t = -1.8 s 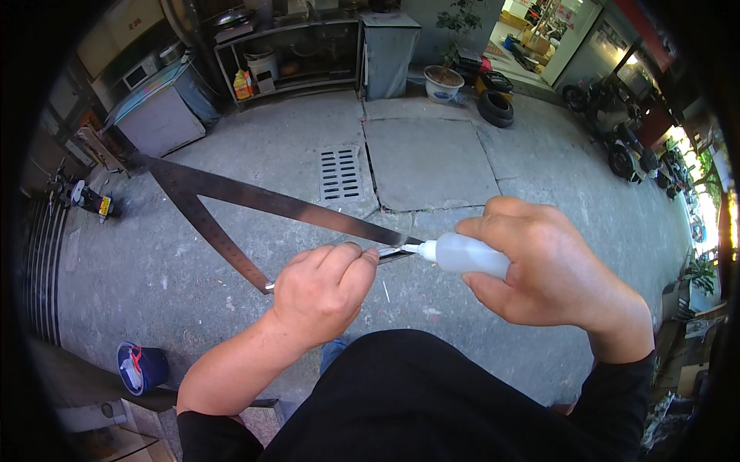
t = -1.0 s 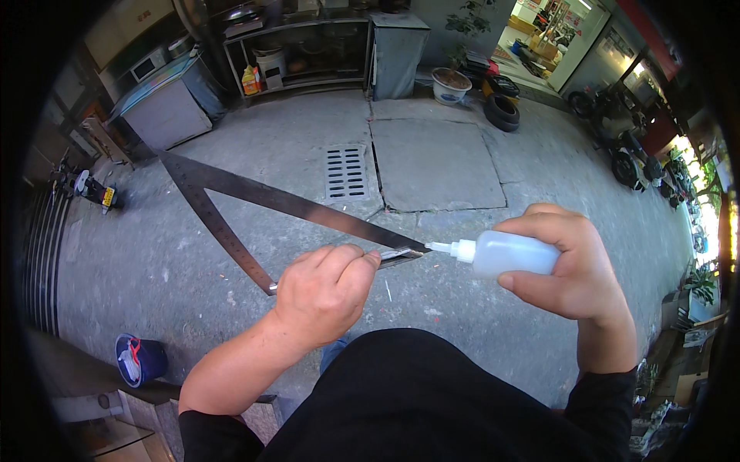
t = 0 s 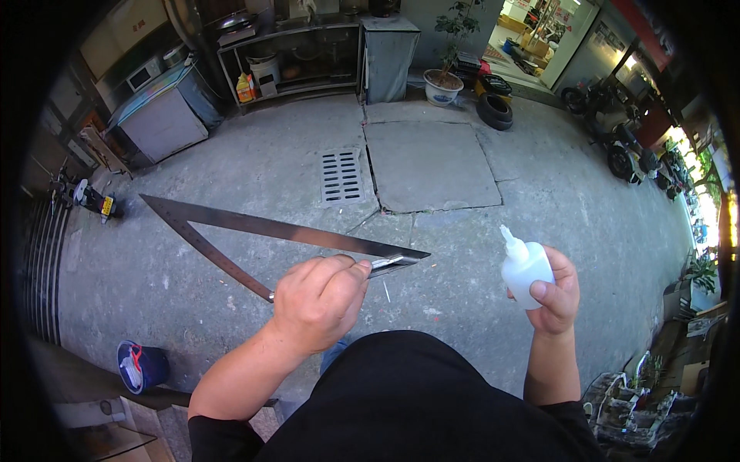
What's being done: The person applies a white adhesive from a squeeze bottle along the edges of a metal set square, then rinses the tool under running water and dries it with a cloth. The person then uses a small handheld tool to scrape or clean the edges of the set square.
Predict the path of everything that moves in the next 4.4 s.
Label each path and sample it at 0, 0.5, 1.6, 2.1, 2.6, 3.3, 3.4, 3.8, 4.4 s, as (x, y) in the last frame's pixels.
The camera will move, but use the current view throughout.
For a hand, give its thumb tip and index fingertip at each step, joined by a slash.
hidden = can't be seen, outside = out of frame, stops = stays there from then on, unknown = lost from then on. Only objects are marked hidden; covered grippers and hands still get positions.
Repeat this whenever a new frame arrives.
metal triangular set square: (272, 237) (270, 241) (284, 222) (301, 207) (345, 220) (349, 238) (356, 237) (377, 225) (353, 227)
white squeeze glue bottle: (526, 273) (525, 275) hidden (524, 266) (521, 270) (518, 268) (516, 263) (482, 239) (460, 228)
left hand: (361, 273)/(361, 270) (362, 277)/(362, 274) (368, 265)/(371, 256) (358, 259)/(347, 245) (347, 246)/(333, 232) (358, 239)/(346, 235) (366, 239)/(353, 237) (390, 245)/(369, 241) (386, 246)/(363, 242)

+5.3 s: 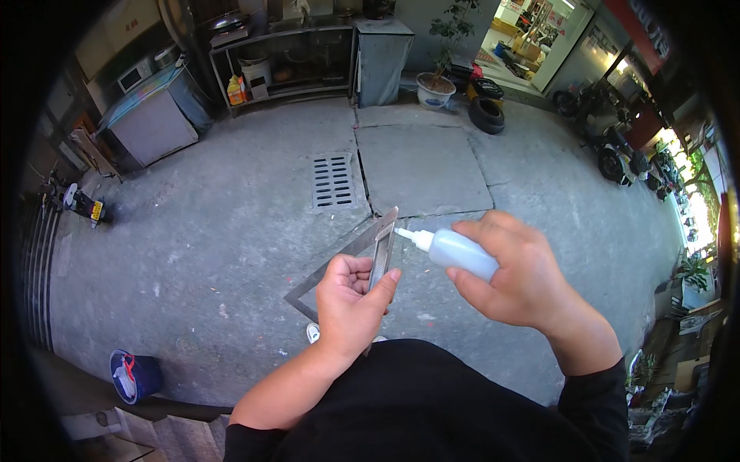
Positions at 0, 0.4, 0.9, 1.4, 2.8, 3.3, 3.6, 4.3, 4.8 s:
metal triangular set square: (353, 252) (338, 253) (302, 255) (281, 259) (305, 297) (309, 259) (327, 270) (340, 260) (338, 254)
white squeeze glue bottle: (458, 252) (459, 255) (480, 275) (490, 281) (466, 289) (461, 262) (459, 233) (438, 206) (431, 211)
left hand: (396, 271)/(373, 266) (383, 272)/(360, 265) (363, 281)/(346, 275) (352, 276)/(356, 273) (305, 292)/(282, 279) (313, 268)/(304, 259) (333, 268)/(321, 261) (347, 264)/(333, 259) (349, 264)/(330, 257)
right hand: (461, 271)/(459, 229) (456, 275)/(455, 237) (481, 282)/(476, 252) (492, 288)/(484, 258) (467, 314)/(461, 270) (460, 288)/(455, 239) (456, 262)/(459, 202) (439, 229)/(438, 183) (434, 230)/(432, 189)

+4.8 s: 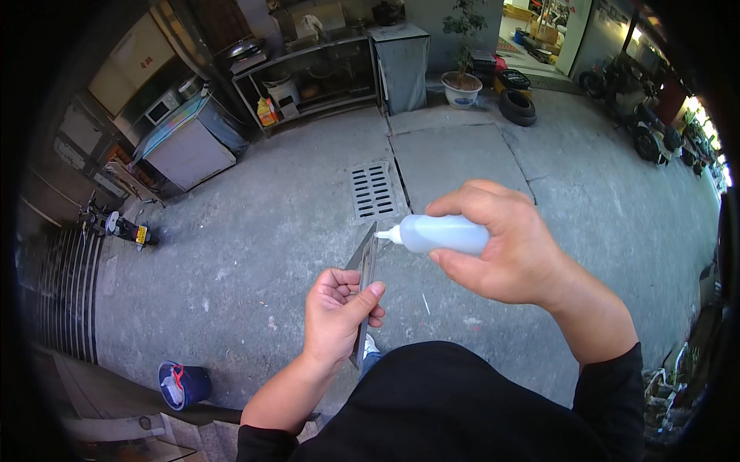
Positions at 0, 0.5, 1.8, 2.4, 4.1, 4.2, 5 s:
metal triangular set square: (365, 275) (367, 278) (333, 308) outside hidden hidden hidden
white squeeze glue bottle: (439, 234) (437, 245) (459, 243) (419, 392) hidden hidden hidden
left hand: (376, 284)/(359, 278) (377, 286)/(361, 281) (335, 303)/(332, 304) outside unknown
right hand: (444, 252)/(438, 214) (444, 261)/(434, 225) (474, 239)/(452, 229) (433, 346)/(389, 401) unknown

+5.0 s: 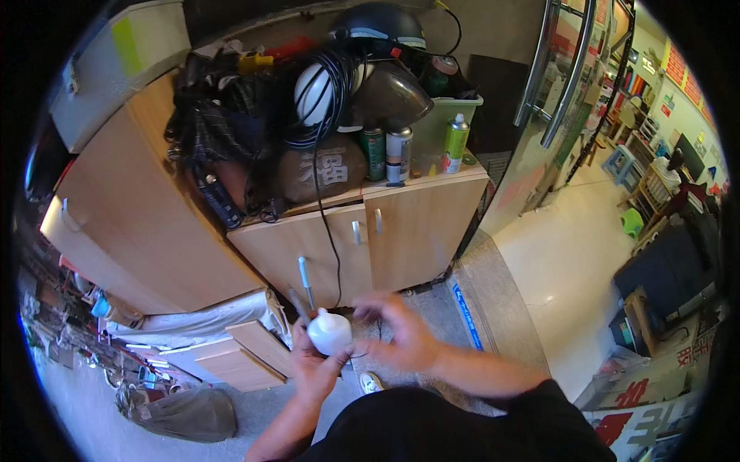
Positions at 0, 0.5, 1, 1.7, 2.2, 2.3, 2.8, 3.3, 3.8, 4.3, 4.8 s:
metal triangular set square: (301, 305) (255, 292) (284, 267) (311, 256) (325, 263) (329, 264) (370, 245) (357, 231) (321, 263) (327, 290) outside
white squeeze glue bottle: (330, 333) (292, 306) (331, 290) (356, 290) (357, 293) (362, 291) (397, 277) (468, 203) (475, 166) (473, 160) (473, 160)
yellow bottle cap: (432, 170) (407, 186) (358, 219) (375, 249) (381, 256) (385, 256) (450, 210) (496, 178) (486, 158) (478, 142) (478, 142)
left hand: (351, 350)/(333, 326) (305, 312)/(287, 298) (335, 296)/(312, 278) (362, 296)/(340, 274) (367, 301)/(348, 280) (370, 301)/(353, 280) (405, 285)/(391, 262) (385, 258)/(376, 244) (312, 273)/(305, 272) (295, 316)/(289, 314) outside
right hand: (362, 337)/(365, 300) (434, 173)/(441, 167) (374, 227)/(360, 214) (380, 257)/(384, 242) (383, 260)/(390, 251) (385, 258)/(395, 252) (424, 245)/(435, 237) (482, 175)/(496, 184) (480, 142)/(480, 145) (359, 252)/(348, 250) outside

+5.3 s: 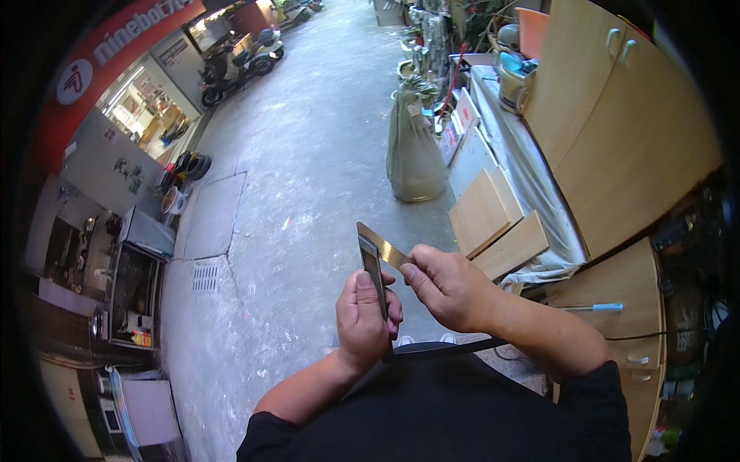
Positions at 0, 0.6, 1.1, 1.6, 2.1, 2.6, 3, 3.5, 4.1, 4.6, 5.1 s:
metal triangular set square: (407, 303) (407, 288) (332, 248) (258, 214) (204, 197) (171, 213) (157, 214) (137, 218) (114, 244) (101, 251) (99, 266)
left hand: (362, 273)/(390, 278) (342, 256)/(367, 259) (280, 238)/(302, 237) (228, 213)/(240, 211) (194, 225)/(200, 219) (172, 227)/(180, 220) (160, 227)/(166, 220) (141, 230)/(145, 223) (106, 256)/(111, 252) (97, 260)/(101, 257) (96, 274)/(99, 272)
right hand: (406, 270)/(418, 276) (378, 245)/(391, 258) (342, 227)/(361, 240) (254, 199)/(268, 206) (204, 172)/(198, 173) (165, 199)/(161, 197) (149, 201)/(146, 200) (131, 207)/(129, 208) (106, 221)/(107, 227) (96, 251)/(100, 251) (96, 267)/(98, 266)

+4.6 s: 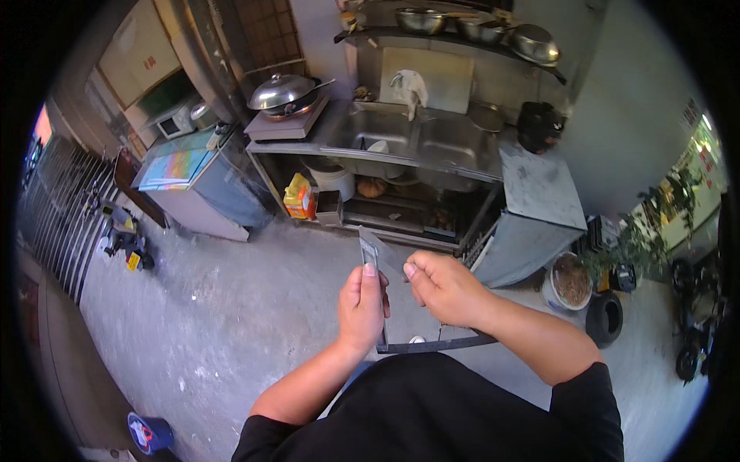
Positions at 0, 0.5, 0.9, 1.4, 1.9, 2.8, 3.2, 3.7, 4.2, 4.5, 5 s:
metal triangular set square: (405, 303) (395, 179) (391, 155) (410, 161) (400, 153) (384, 132) (381, 140) (397, 145) (408, 144) (409, 150) (414, 161)
curved metal faucet spout draped with a white cloth: (405, 84) (405, 84) (405, 84) (420, 93) (438, 88) stops
left hand: (365, 268)/(382, 286) (369, 159)/(378, 170) (363, 145)/(372, 154) (391, 152)/(399, 158) (414, 153)/(425, 157) (398, 141)/(406, 137) (397, 148)/(405, 144) (416, 153)/(422, 152) (427, 151)/(434, 151) (423, 153)/(429, 156) (416, 145)/(414, 157)
right hand: (406, 269)/(412, 283) (393, 156)/(396, 169) (396, 95)/(399, 105) (415, 92)/(419, 101) (440, 94)/(440, 106) (434, 132)/(435, 136) (436, 156)/(438, 159) (449, 114)/(444, 122) (452, 105)/(446, 112) (456, 114)/(453, 119) (446, 125)/(443, 130)

